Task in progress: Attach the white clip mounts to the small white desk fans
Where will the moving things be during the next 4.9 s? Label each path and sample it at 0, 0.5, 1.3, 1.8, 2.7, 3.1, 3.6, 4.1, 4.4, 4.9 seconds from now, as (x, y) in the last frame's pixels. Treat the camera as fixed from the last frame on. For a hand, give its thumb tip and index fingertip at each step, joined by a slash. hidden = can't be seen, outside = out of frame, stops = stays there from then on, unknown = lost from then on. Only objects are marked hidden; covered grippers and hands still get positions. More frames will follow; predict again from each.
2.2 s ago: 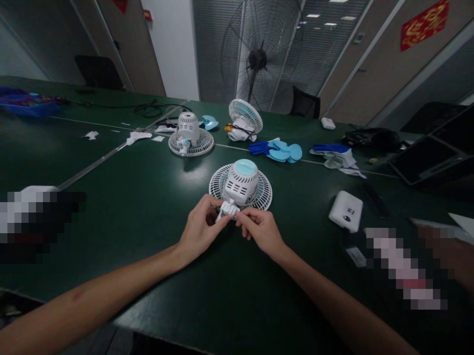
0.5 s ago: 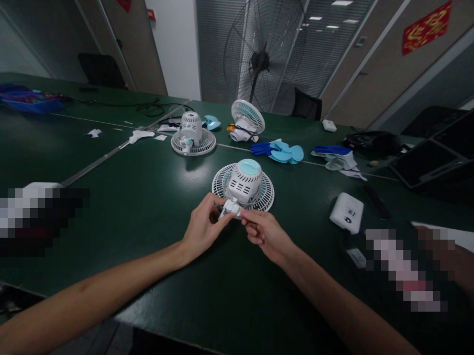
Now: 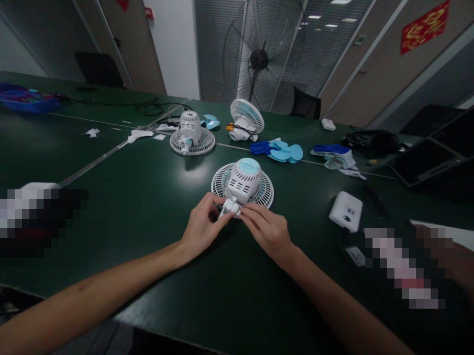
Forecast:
right hand: (245, 220)/(237, 211) (243, 218)/(235, 213) (242, 221)/(235, 214) (240, 213)/(238, 210) (242, 216)/(235, 212) (240, 208)/(239, 205) (242, 216)/(235, 212) stops

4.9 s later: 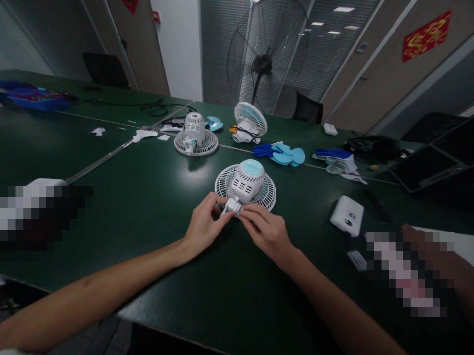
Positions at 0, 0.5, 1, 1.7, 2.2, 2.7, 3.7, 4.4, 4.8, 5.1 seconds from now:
small white fan with blue cap: (246, 185) (246, 185) (246, 185) (246, 185) (246, 185) (246, 184) (246, 185) (245, 186) (246, 187) (211, 185)
white clip mount: (233, 206) (233, 206) (232, 206) (232, 206) (233, 207) (232, 206) (233, 206) (232, 207) (224, 204) (178, 195)
left hand: (233, 212)/(229, 206) (233, 212)/(229, 206) (233, 212)/(229, 205) (233, 212)/(229, 205) (233, 212)/(229, 205) (233, 212)/(229, 206) (233, 212)/(229, 206) (233, 213)/(228, 204) (225, 211)/(230, 201) (181, 201)/(184, 191)
right hand: (244, 218)/(239, 212) (243, 209)/(241, 208) (244, 216)/(239, 211) (246, 218)/(238, 213) (245, 219)/(240, 211) (243, 209)/(241, 208) (243, 212)/(240, 209) (243, 208)/(241, 210) (244, 219)/(240, 215) (243, 222)/(239, 218)

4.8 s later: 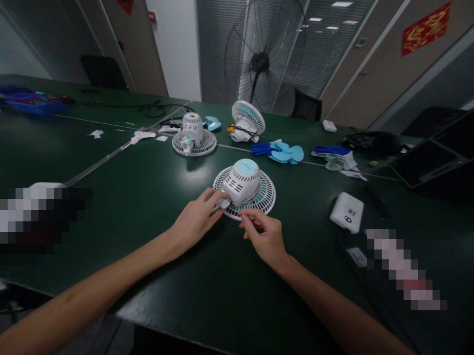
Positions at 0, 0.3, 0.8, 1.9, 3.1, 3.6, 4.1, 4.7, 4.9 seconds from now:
small white fan with blue cap: (244, 186) (208, 185) (132, 147) stops
white clip mount: (221, 204) (176, 196) (111, 159) stops
small white fan with dark hole on top: (194, 135) (194, 135) (194, 135) (200, 135) (243, 182) stops
white clip mount: hidden hidden hidden (196, 157) (189, 200) (196, 203) (208, 211) (215, 205) (214, 207)
left hand: (223, 211)/(229, 201) (179, 201)/(182, 192) (122, 163)/(111, 154) (199, 142)/(191, 136) (229, 208)/(236, 199) (202, 208)/(205, 195) (208, 213)/(213, 201) (207, 219)/(219, 216) (207, 217)/(219, 213)
right hand: (242, 219)/(239, 215) (242, 222)/(237, 218) (240, 223)/(235, 220) (237, 227)/(230, 224) (262, 214)/(257, 197) (271, 202)/(265, 184) (275, 200)/(271, 186) stops

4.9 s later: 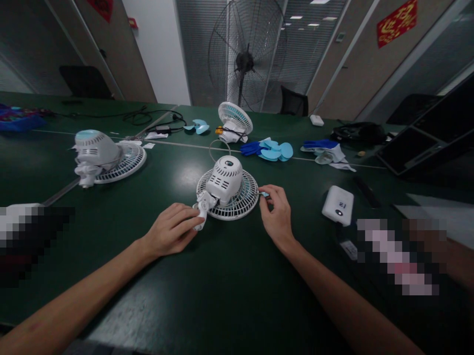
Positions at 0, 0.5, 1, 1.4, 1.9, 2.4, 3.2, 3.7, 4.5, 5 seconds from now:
white clip mount: (201, 214) (188, 203) (185, 194) (190, 195) (197, 204) (209, 213) (216, 214) (217, 220) stops
light blue screw knob: (264, 195) (260, 197) (255, 199) (250, 201) (218, 207) (215, 207) (225, 212) stops
left hand: (195, 226)/(205, 221) (188, 213)/(190, 205) (182, 202)/(188, 191) (187, 204)/(194, 189) (193, 214)/(201, 198) (199, 217)/(208, 204) (223, 224)/(216, 212) (214, 217)/(216, 213) (212, 216)/(212, 215) (215, 217)/(214, 217)
right hand: (264, 197)/(257, 190) (253, 202)/(252, 193) (247, 206)/(240, 204) (248, 206)/(242, 196) (220, 213)/(211, 203) (222, 211)/(214, 204) (232, 217)/(228, 213) stops

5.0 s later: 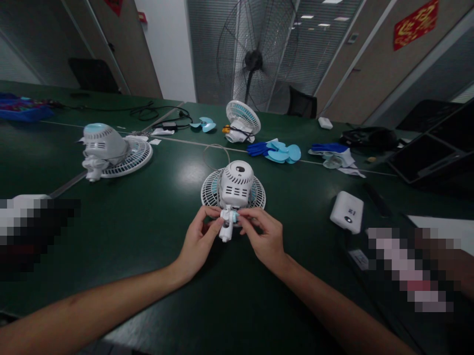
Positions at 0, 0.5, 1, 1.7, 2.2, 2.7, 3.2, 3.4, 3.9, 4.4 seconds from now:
white clip mount: (227, 225) (225, 225) (225, 221) (224, 219) (221, 217) stops

